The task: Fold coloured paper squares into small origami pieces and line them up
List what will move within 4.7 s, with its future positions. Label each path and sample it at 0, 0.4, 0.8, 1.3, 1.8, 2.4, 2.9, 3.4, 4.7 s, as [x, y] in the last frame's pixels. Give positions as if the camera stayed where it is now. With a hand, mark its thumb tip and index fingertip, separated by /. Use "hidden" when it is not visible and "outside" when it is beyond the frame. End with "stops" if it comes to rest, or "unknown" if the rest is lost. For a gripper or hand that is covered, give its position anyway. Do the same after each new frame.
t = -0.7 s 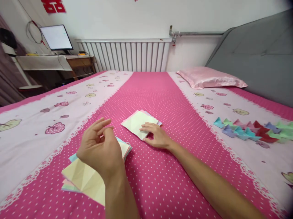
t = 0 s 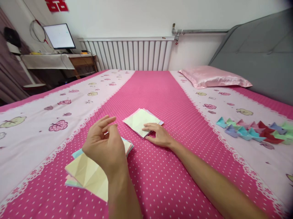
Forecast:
left hand: [111, 127]/[113, 118] [111, 127]/[113, 117] [112, 127]/[113, 117] [112, 126]/[113, 117] [116, 126]/[117, 117] [140, 130]/[135, 122] [138, 129]/[135, 124] [139, 128]/[136, 123] [141, 127]/[138, 121]
right hand: [147, 137]/[142, 131] [145, 137]/[143, 130] [146, 136]/[143, 130] [147, 134]/[144, 131] [148, 131]/[144, 132] [148, 131]/[144, 131] [148, 131]/[145, 131] [148, 131]/[145, 131] [143, 138]/[144, 127]

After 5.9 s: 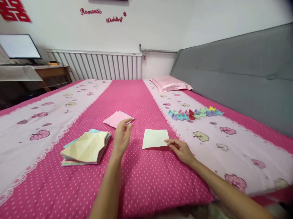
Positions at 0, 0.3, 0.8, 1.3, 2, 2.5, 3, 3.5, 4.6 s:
pale green paper square: [155, 138] [160, 148] [158, 149] [154, 149] [152, 149] [153, 147] stops
left hand: [131, 124]/[132, 119] [153, 153]/[155, 147] [149, 163]/[149, 155] [154, 149]/[153, 139] [151, 149]/[146, 141] [138, 142]/[133, 134] [160, 152]/[157, 143] [152, 148]/[146, 139] [142, 146]/[138, 138]
right hand: [169, 145]/[167, 145] [177, 155]/[174, 156] [167, 148]/[166, 138] [153, 139]/[153, 129] [153, 145]/[155, 136] [162, 143]/[162, 135] [161, 143]/[161, 135] [161, 143]/[162, 135] [168, 141]/[169, 133]

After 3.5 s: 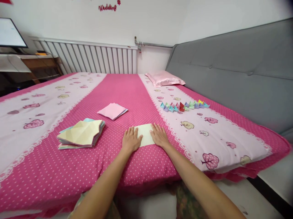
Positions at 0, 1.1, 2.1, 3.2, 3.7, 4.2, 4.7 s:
pale green paper square: [145, 134] [145, 135] [151, 136] [145, 131] [146, 135] [154, 149] [151, 152]
left hand: [143, 135]/[137, 128] [133, 133]/[130, 127] [146, 138]/[133, 124] [139, 135]/[136, 128] [139, 134]/[137, 134] [150, 148]/[151, 142] [153, 143]/[156, 151]
right hand: [151, 130]/[152, 124] [156, 129]/[158, 123] [157, 134]/[154, 124] [154, 134]/[153, 127] [156, 129]/[156, 130] [156, 130]/[156, 131] [150, 140]/[149, 131]

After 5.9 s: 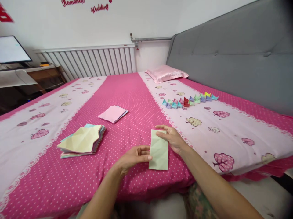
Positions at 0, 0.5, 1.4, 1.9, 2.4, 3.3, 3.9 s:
pale green paper square: [159, 150] [142, 140] [141, 133] [141, 132] [142, 135] [133, 134] [146, 141]
left hand: [154, 159]/[158, 150] [141, 138]/[143, 138] [142, 139]/[145, 136] [145, 140]/[148, 139] [147, 142]/[148, 139] [137, 136]/[139, 137] [138, 145]/[141, 136]
right hand: [156, 133]/[156, 128] [157, 132]/[154, 122] [151, 141]/[148, 139] [151, 139]/[147, 139] [150, 140]/[153, 132] [152, 140]/[153, 134] [151, 148]/[150, 126]

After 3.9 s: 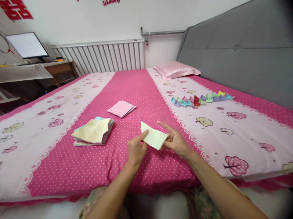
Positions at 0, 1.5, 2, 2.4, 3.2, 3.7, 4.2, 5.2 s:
pale green paper square: [154, 136] [154, 129] [153, 131] [155, 134] [148, 126] [153, 128] [155, 136] [161, 140]
left hand: [145, 140]/[149, 131] [155, 138]/[154, 132] [158, 139]/[155, 134] [160, 141]/[159, 144] [147, 132]/[147, 136] [151, 135]/[150, 140] [149, 132]/[149, 140] [153, 134]/[153, 143]
right hand: [158, 143]/[158, 121] [159, 136]/[164, 135] [162, 132]/[162, 129] [157, 138]/[156, 137] [165, 131]/[162, 136] [160, 136]/[161, 129] [162, 136]/[160, 131] [163, 135]/[162, 128]

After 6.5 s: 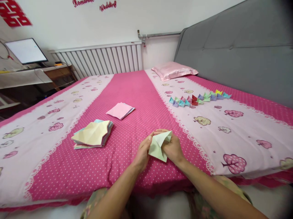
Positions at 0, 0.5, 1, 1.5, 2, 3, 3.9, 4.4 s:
pale green paper square: [158, 146] [159, 144] [153, 139] [157, 143] [156, 145] [155, 144] stops
left hand: [154, 138]/[158, 134] [158, 143]/[157, 132] [151, 144]/[152, 131] [155, 144]/[156, 135] [158, 149]/[155, 138] [157, 154]/[154, 142] [149, 147]/[152, 143] [150, 147]/[152, 141]
right hand: [157, 139]/[154, 134] [161, 140]/[154, 132] [161, 141]/[155, 133] [157, 143]/[155, 139] [158, 147]/[151, 135] [161, 148]/[156, 138] [163, 144]/[158, 141] [162, 144]/[158, 139]

